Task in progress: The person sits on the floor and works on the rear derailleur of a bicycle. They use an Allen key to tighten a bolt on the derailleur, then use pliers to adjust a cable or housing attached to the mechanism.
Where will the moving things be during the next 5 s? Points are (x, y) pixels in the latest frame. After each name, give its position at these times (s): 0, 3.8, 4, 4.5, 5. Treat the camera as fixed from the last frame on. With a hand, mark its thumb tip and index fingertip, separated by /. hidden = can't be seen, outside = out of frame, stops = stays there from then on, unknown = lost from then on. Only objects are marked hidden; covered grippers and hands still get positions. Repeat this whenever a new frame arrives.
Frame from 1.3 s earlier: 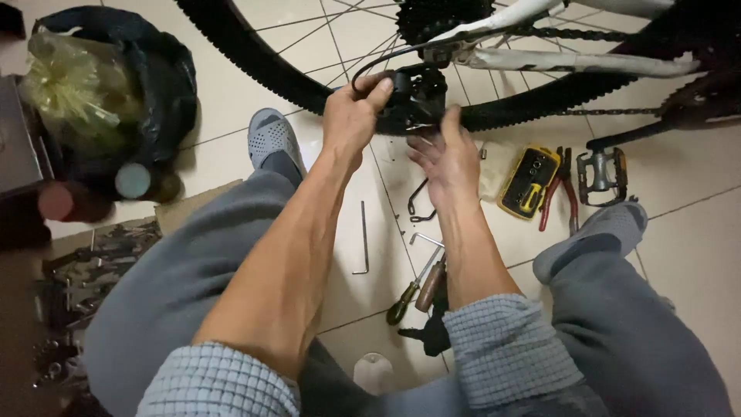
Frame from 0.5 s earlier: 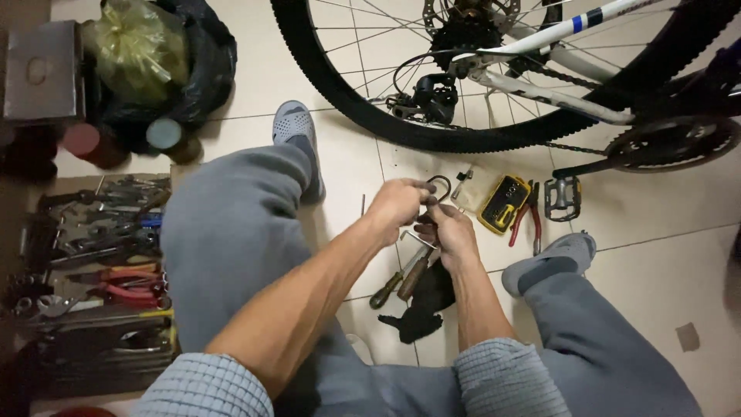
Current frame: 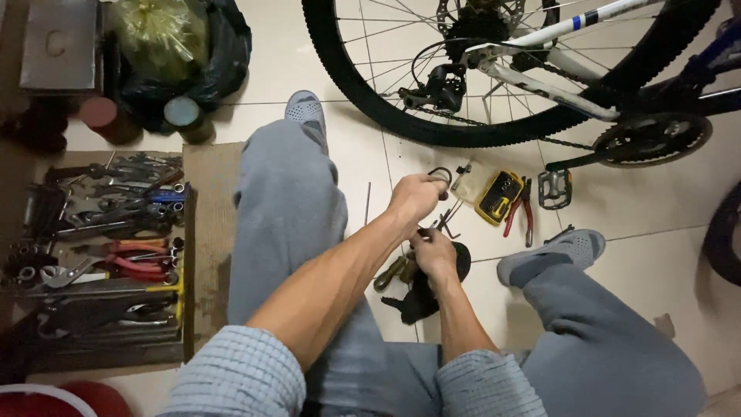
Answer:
left hand: (445, 185)/(441, 181) (420, 127)/(420, 137) (443, 114)/(441, 126) (435, 131)/(426, 132) (434, 134)/(428, 140)
right hand: (408, 232)/(417, 234) (591, 266)/(603, 226) (587, 257)/(596, 221) (580, 257)/(586, 228) (563, 264)/(563, 239)

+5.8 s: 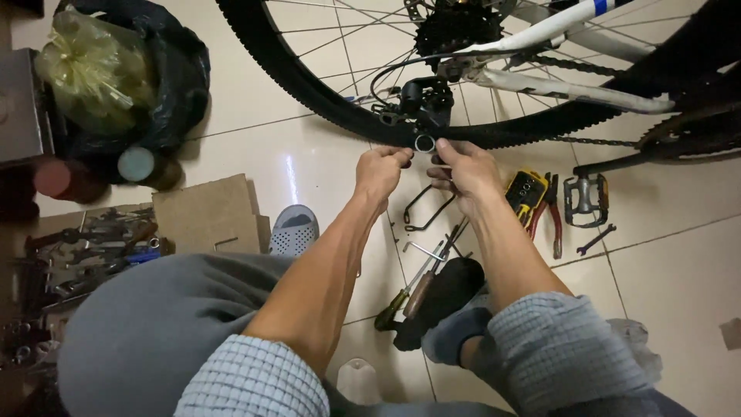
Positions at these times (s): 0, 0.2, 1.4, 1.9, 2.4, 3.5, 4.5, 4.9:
left hand: (412, 151)/(408, 149) (410, 152)/(408, 149) (419, 128)/(413, 124) (417, 128)/(412, 122) (420, 128)/(415, 120) (428, 126)/(420, 121) (414, 127)/(412, 139) (413, 126)/(409, 137)
right hand: (439, 143)/(446, 147) (434, 146)/(434, 146) (430, 144)/(432, 139) (431, 144)/(433, 136) (431, 142)/(439, 133) (433, 143)/(440, 135) (428, 132)/(434, 132) (426, 134)/(434, 137)

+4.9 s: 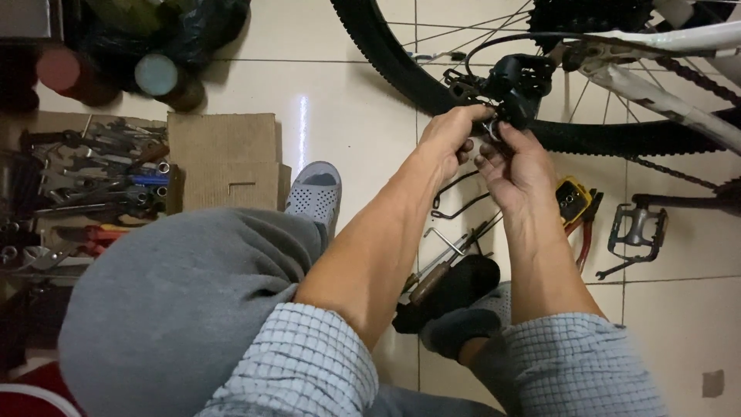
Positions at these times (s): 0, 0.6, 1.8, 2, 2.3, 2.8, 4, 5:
left hand: (492, 112)/(478, 123) (499, 108)/(497, 106) (496, 118)/(490, 117) (493, 117)/(491, 115) (492, 117)/(491, 120) (437, 141)/(429, 140) (494, 124)/(480, 110) (487, 119)/(481, 112)

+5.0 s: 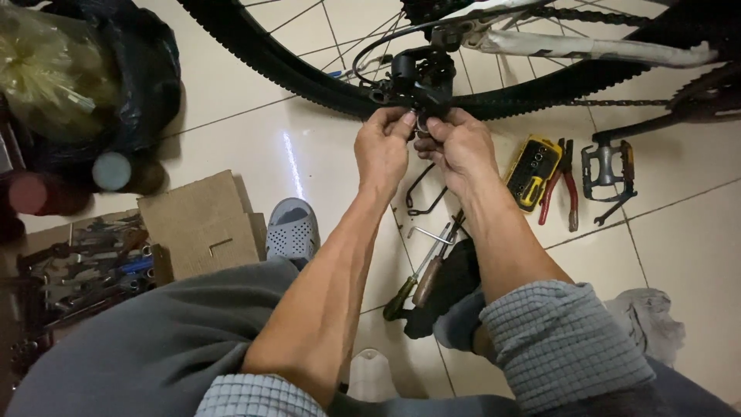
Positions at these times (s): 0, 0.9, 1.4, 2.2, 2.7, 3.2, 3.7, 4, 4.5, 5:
right hand: (430, 121)/(430, 111) (429, 122)/(430, 114) (430, 122)/(433, 112) (430, 122)/(432, 116) (427, 123)/(433, 115) (420, 120)/(429, 116) (420, 112)/(434, 111) (421, 116)/(429, 112) (422, 117)/(427, 105) (430, 114)/(444, 103)

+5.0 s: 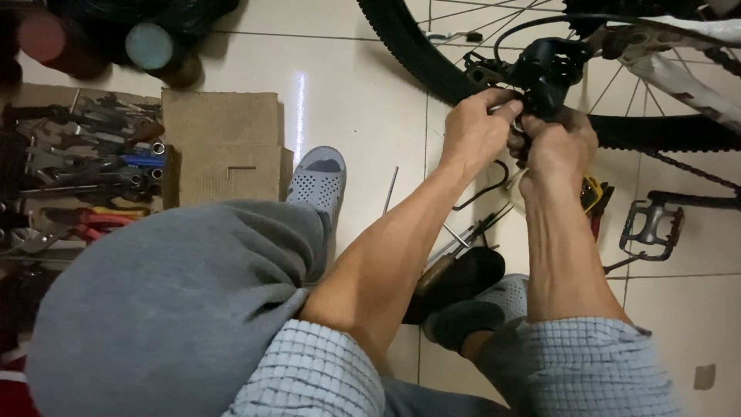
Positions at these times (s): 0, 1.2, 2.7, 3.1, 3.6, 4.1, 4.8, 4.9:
right hand: (525, 113)/(541, 107) (521, 120)/(523, 121) (519, 118)/(524, 116) stops

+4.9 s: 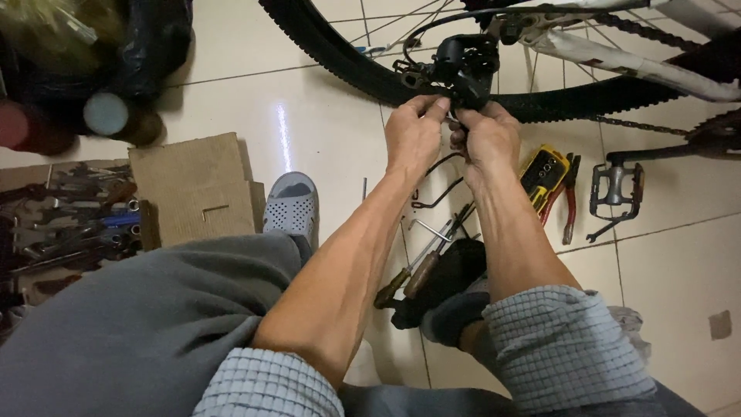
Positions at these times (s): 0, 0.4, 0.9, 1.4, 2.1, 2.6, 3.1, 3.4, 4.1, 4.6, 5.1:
left hand: (445, 100)/(444, 96) (450, 100)/(445, 94) (449, 96)/(446, 90) (454, 101)/(454, 101) (451, 104)/(449, 103) (458, 106)/(452, 98) (455, 104)/(448, 102) (449, 102)/(442, 102) (447, 101)/(440, 98) (450, 102)/(445, 94) (441, 95)/(431, 112)
right hand: (460, 109)/(463, 105) (462, 110)/(468, 106) (455, 115)/(459, 112) (452, 116)/(461, 113) (457, 113)/(467, 110) (449, 115)/(459, 108) (452, 105)/(463, 104) (449, 104)/(459, 107) (451, 107)/(457, 103) (448, 108)/(454, 107) (445, 104)/(457, 105)

